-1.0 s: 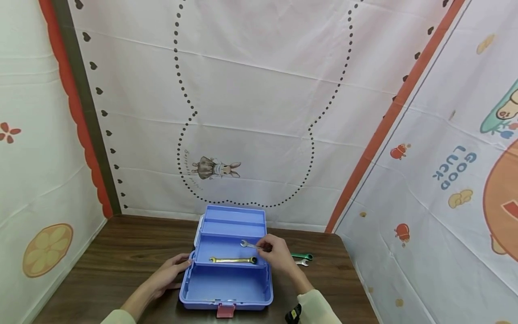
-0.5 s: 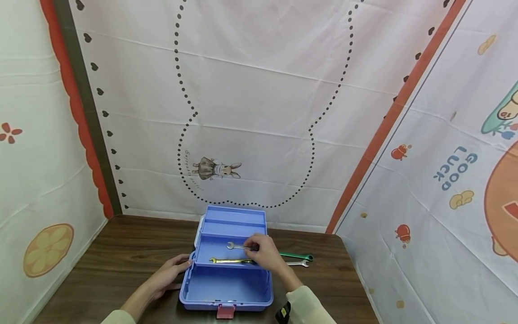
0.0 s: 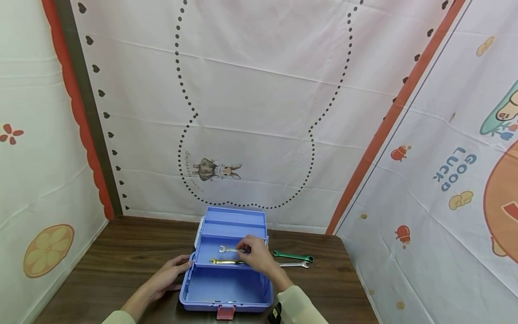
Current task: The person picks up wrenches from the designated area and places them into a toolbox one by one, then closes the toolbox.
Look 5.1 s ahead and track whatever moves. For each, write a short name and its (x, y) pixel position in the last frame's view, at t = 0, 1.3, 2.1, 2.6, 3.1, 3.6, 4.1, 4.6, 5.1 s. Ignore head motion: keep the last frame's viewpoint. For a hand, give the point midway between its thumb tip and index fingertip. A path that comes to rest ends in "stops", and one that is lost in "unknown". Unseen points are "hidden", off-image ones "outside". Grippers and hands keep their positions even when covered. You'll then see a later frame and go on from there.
right hand: (233, 253) (230, 258) (237, 253) (257, 247) (273, 245) (282, 249) (287, 257) (286, 263) (285, 265)

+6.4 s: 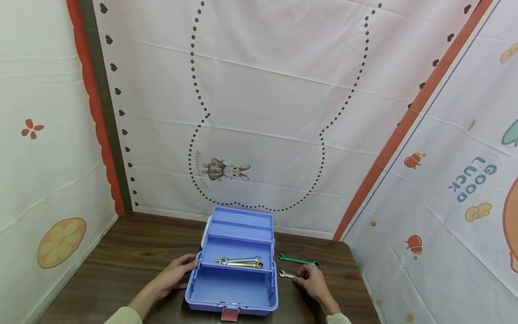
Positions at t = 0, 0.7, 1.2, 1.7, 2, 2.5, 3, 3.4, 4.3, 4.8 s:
silver open-ended wrench: (295, 277) (294, 275) (295, 276) (294, 276) (294, 276) (296, 270) (296, 271) (295, 264) (273, 258) (258, 256)
right hand: (293, 279) (292, 280) (292, 281) (293, 281) (293, 281) (294, 276) (293, 275) (292, 268) (268, 258) (254, 256)

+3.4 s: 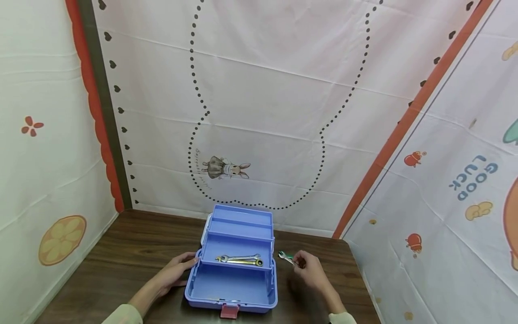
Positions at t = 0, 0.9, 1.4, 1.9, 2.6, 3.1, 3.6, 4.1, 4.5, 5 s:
silver open-ended wrench: (294, 262) (271, 253) (256, 251) (247, 250) (242, 252) stops
right hand: (291, 266) (268, 256) (253, 254) (243, 254) stops

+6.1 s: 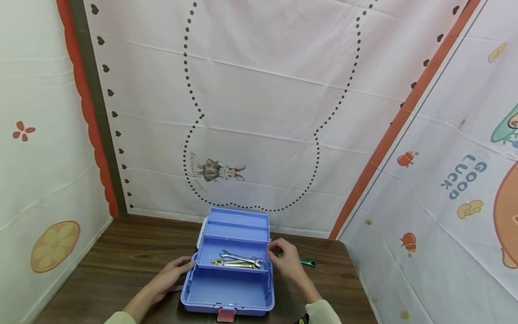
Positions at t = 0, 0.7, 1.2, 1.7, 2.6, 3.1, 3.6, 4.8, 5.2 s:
green wrench: (305, 262) (305, 262) (305, 262) (289, 259) (292, 274) stops
right hand: (265, 251) (286, 251) (289, 255) (287, 258) (285, 272) stops

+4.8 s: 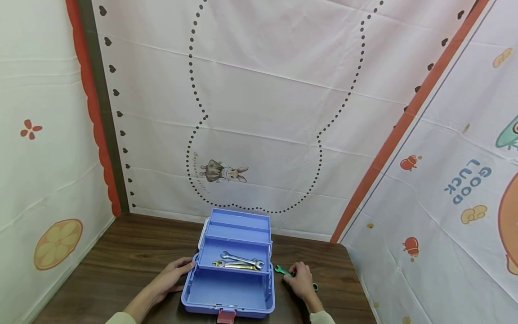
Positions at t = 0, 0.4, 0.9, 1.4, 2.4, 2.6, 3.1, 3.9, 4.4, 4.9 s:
green wrench: (295, 277) (295, 277) (296, 275) (295, 272) (287, 255) (279, 254) (260, 251) (240, 252) (238, 259) (239, 259)
right hand: (284, 277) (285, 277) (287, 276) (288, 272) (278, 257) (272, 255) (252, 253) (231, 254) (229, 261) (229, 261)

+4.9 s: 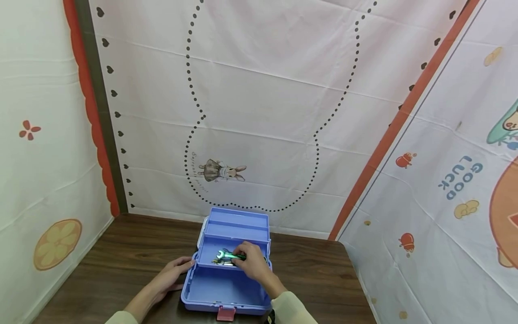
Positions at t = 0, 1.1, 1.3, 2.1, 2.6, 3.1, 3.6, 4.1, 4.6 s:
right hand: (228, 260) (227, 259) (228, 259) (230, 256) (236, 253) (262, 240) (275, 236) (274, 240) (265, 246)

